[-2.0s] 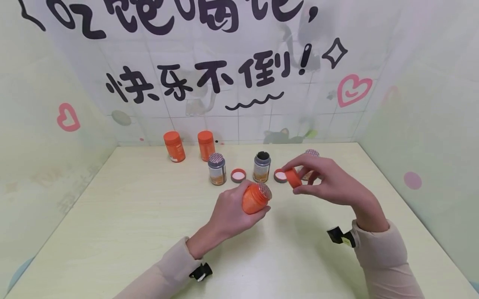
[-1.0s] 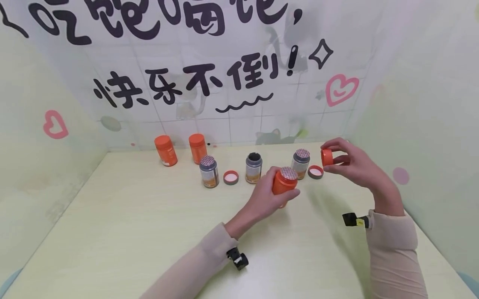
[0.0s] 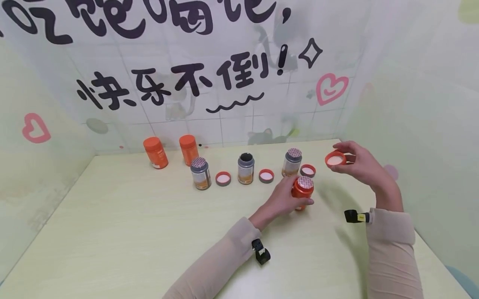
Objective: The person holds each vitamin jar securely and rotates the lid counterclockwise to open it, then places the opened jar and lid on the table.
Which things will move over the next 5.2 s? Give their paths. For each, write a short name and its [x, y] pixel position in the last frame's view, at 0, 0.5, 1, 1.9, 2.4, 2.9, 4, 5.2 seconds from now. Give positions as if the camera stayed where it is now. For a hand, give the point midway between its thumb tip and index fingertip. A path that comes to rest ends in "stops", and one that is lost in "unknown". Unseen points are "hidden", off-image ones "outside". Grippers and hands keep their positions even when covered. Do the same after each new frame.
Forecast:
orange jar lid: [335, 159] [332, 168] [322, 182] [321, 197] stops
orange vitamin jar: [157, 156] [157, 156] [157, 156] [157, 156] [157, 157] [154, 157] [183, 171] [243, 207]
orange jar lid: [152, 143] [152, 143] [152, 143] [152, 143] [151, 144] [149, 144] [187, 156] [250, 194]
left hand: [302, 189] [286, 185] [218, 178] [139, 152] [145, 149] [146, 150] [190, 162] [242, 203]
right hand: [325, 158] [322, 168] [315, 182] [312, 195] [312, 192] [315, 181] [291, 166] [240, 195]

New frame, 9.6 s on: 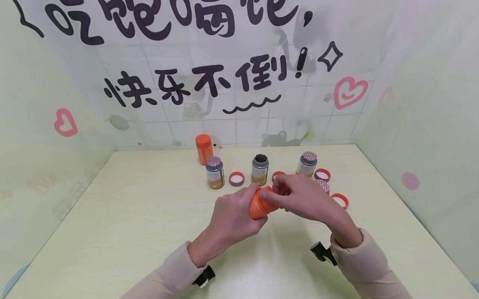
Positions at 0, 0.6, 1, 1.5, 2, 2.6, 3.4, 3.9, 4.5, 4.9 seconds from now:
right hand: [263, 198] [260, 199] [258, 189] [259, 196] [259, 189] [258, 196] [258, 196] [256, 190] [255, 197] [258, 200]

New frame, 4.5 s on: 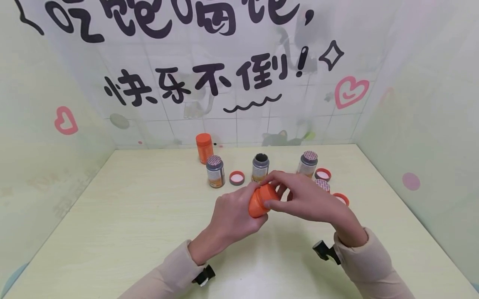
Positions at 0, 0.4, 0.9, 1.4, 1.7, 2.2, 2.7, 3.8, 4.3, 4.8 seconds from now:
orange vitamin jar: [257, 206] [258, 206] [258, 203] [260, 199] [264, 191] [274, 195] [272, 200] stops
orange jar lid: [269, 195] [271, 196] [275, 193] [288, 183] [296, 176] [304, 172] [305, 172] [298, 183] [291, 193] [285, 203]
left hand: [257, 201] [256, 201] [256, 201] [261, 200] [261, 191] [272, 192] [269, 196] [263, 197] [237, 164] [214, 148]
right hand: [256, 196] [259, 200] [264, 196] [276, 186] [283, 179] [288, 175] [287, 173] [284, 186] [278, 194] [275, 201]

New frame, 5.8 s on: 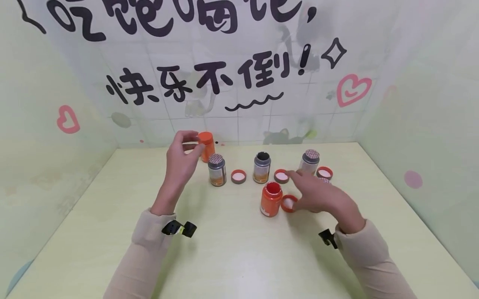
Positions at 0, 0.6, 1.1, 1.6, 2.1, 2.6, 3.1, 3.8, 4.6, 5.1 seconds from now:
orange vitamin jar: [208, 150] [208, 150] [208, 150] [203, 151] [183, 153] [224, 173] [255, 197] [261, 205] [254, 200] [252, 200]
orange jar lid: [206, 137] [206, 137] [206, 137] [200, 135] [183, 141] [229, 161] [267, 184] [270, 190] [266, 188] [265, 189]
left hand: [193, 138] [188, 139] [196, 143] [194, 140] [177, 147] [223, 170] [252, 195] [249, 196] stops
right hand: [281, 190] [278, 190] [265, 193] [263, 192] [260, 192] [257, 183] [251, 184] [259, 194] [251, 187] [250, 189]

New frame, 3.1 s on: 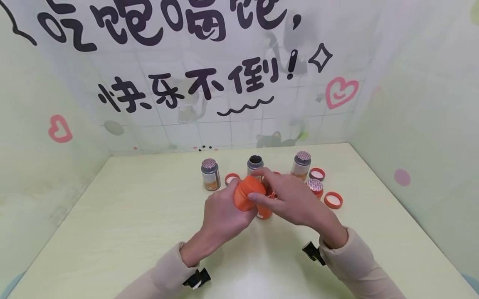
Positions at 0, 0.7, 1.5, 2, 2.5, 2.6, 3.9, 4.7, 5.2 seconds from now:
orange jar lid: [252, 187] [257, 192] [252, 190] [250, 191] [252, 192] [252, 192] [252, 193] [253, 195] [254, 197]
right hand: [242, 186] [250, 196] [242, 190] [241, 192] [241, 191] [241, 193] [243, 194] [244, 194] [252, 196]

